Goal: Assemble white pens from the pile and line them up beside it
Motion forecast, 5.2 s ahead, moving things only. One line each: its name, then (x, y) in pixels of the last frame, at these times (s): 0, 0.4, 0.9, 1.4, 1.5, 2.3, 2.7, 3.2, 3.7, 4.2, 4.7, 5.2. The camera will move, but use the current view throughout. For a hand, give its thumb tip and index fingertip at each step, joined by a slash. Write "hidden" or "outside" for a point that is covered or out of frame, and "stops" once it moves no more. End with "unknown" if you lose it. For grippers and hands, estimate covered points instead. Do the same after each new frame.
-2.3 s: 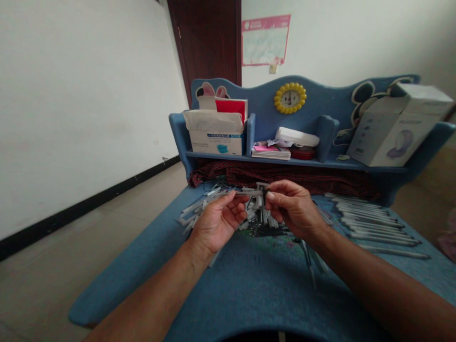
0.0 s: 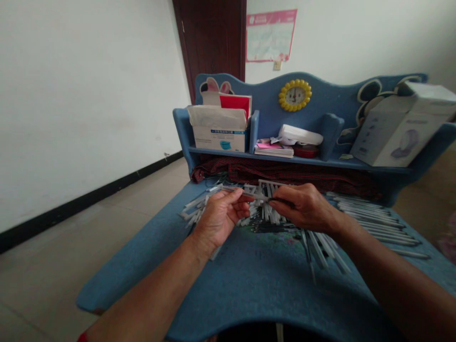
white pen barrel: (242, 193) (241, 191) (240, 190) (240, 191) (240, 191) (238, 191) (239, 190) (238, 190) (238, 190) (238, 189) (239, 188) (235, 186)
left hand: (243, 191)/(245, 193) (243, 190)/(243, 191) (242, 190)/(242, 191) (242, 190)/(242, 191) (242, 190)/(242, 191) (241, 189)/(241, 190) (241, 189)/(241, 190) (242, 190)/(241, 190) (242, 190)/(240, 189) (243, 191)/(242, 187) (237, 183)/(240, 184) (233, 180)/(235, 181)
right hand: (273, 206)/(276, 209) (268, 199)/(278, 220) (266, 208)/(269, 211) (267, 209)/(270, 204) (267, 206)/(272, 208) (265, 206)/(269, 204) (265, 202)/(270, 207) (265, 200)/(269, 212) (264, 203)/(271, 217) (268, 201)/(270, 213) (263, 206)/(266, 220) (258, 211)/(260, 223)

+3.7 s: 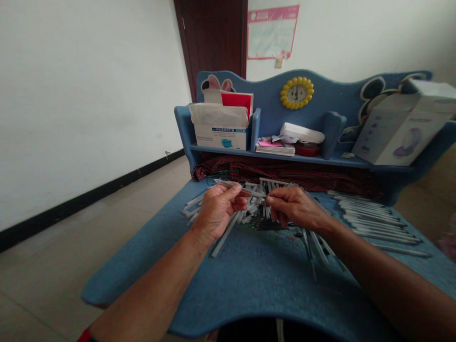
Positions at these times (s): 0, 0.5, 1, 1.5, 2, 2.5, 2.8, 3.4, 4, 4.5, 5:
white pen barrel: (239, 188) (239, 187) (240, 185) (236, 183) (233, 192) (233, 193) (238, 200) (251, 225) (249, 220) (252, 218) (252, 217)
left hand: (243, 188)/(241, 187) (244, 189)/(243, 184) (238, 181)/(241, 182) (234, 178)/(237, 179) (235, 181)/(237, 183) (237, 183)/(239, 186) (245, 190)/(246, 195) (264, 216)/(263, 226) (262, 211)/(260, 222) (264, 211)/(260, 222) (263, 206)/(257, 219)
right hand: (265, 201)/(272, 215) (269, 198)/(271, 211) (265, 204)/(267, 217) (259, 209)/(261, 220) (249, 223)/(252, 223) (250, 221)/(245, 218) (259, 206)/(257, 204) (273, 184)/(273, 191) (271, 194)/(273, 201) (272, 195)/(270, 201) (268, 190)/(268, 200)

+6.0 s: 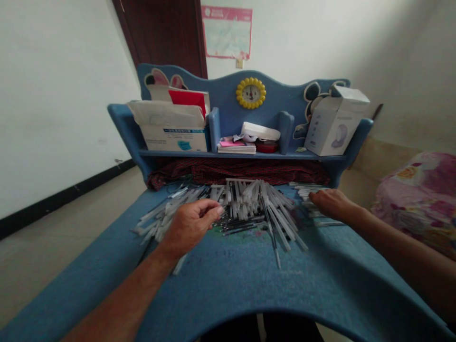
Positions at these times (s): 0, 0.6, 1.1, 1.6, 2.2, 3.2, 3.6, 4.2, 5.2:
white pen barrel: hidden hidden hidden hidden hidden (205, 210) (193, 201) (196, 202) (189, 194)
thin pen refill: hidden hidden hidden hidden hidden (261, 215) (255, 246) (246, 249) hidden
left hand: (221, 210)/(223, 211) (210, 205)/(211, 207) (212, 210)/(212, 215) (201, 233)/(195, 239) (193, 242)/(189, 249) (204, 202)/(199, 210) (196, 200)/(191, 205) (198, 200)/(195, 206) (186, 195)/(188, 197)
right hand: (321, 200)/(316, 202) (320, 201)/(314, 203) (279, 218)/(279, 218) (256, 237)/(255, 237) (262, 234)/(262, 237) (257, 218)/(256, 223) (247, 244)/(240, 255) (241, 245)/(233, 253) (245, 224)/(244, 228)

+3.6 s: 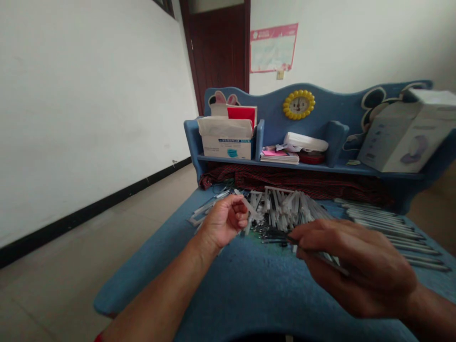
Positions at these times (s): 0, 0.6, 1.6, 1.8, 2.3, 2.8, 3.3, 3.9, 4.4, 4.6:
white pen barrel: (242, 200) (244, 201) (239, 193) (226, 189) (231, 192) (240, 197) (248, 200) (249, 198) (246, 196) (245, 197)
thin pen refill: (317, 255) (304, 255) hidden hidden hidden hidden hidden hidden hidden hidden
left hand: (244, 199)/(241, 204) (246, 200)/(244, 205) (236, 194)/(239, 196) (229, 190)/(233, 189) (232, 191)/(236, 193) (242, 196)/(246, 199) (248, 199)/(253, 200) (250, 196)/(250, 200) stops
right hand: (307, 251)/(302, 259) (298, 250)/(292, 256) (288, 231)/(287, 235) (293, 237)/(289, 243) (288, 238)/(284, 243) (271, 219)/(274, 220) (271, 217)/(273, 219) (269, 218)/(270, 213) (266, 211)/(267, 207) (266, 211)/(266, 205)

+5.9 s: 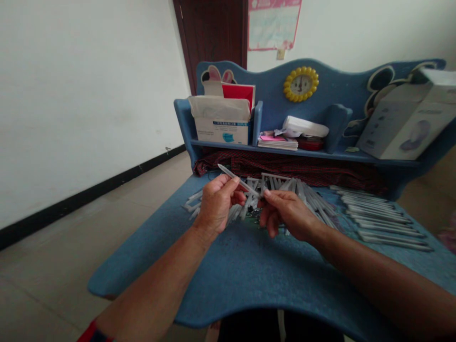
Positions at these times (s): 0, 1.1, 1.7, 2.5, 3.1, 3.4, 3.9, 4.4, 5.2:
white pen barrel: (239, 181) (240, 181) (240, 178) (239, 183) (239, 181) (233, 183) (235, 200) (241, 206) (259, 214)
left hand: (242, 179)/(241, 183) (243, 179)/(242, 184) (243, 179)/(242, 179) (237, 174)/(236, 176) (239, 173)/(239, 171) (235, 170)/(236, 169) (249, 184)/(246, 188) (254, 193)/(248, 199) (270, 207)/(268, 213)
right hand: (261, 193)/(260, 207) (259, 197)/(261, 208) (263, 196)/(262, 207) (262, 196)/(260, 207) (263, 201)/(259, 215) (266, 192)/(263, 207) (271, 190)/(270, 192) (264, 190)/(264, 196) (286, 185)/(284, 186)

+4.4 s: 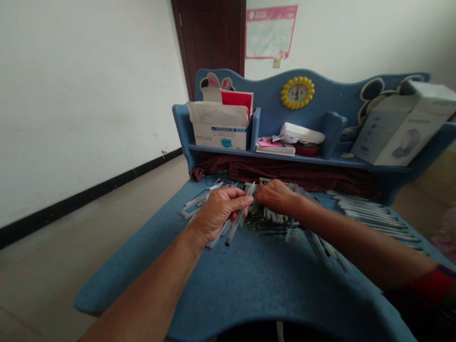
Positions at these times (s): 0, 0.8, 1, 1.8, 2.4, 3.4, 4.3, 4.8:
white pen barrel: (240, 214) (259, 221) (258, 221) (255, 232) (256, 236) hidden hidden hidden
translucent pen cap: hidden (283, 190) (280, 193) (280, 215) (281, 219) hidden hidden hidden
left hand: (253, 199)/(248, 206) (270, 214)/(267, 220) (270, 214)/(266, 221) (273, 227)/(269, 234) (276, 231)/(270, 238) (267, 206)/(263, 204) (243, 192)/(243, 194) (246, 201)/(246, 204)
right hand: (263, 196)/(263, 202) (285, 191)/(283, 192) (281, 195)/(280, 196) (283, 220)/(285, 224) (282, 225)/(285, 230) (344, 200)/(332, 198) unknown

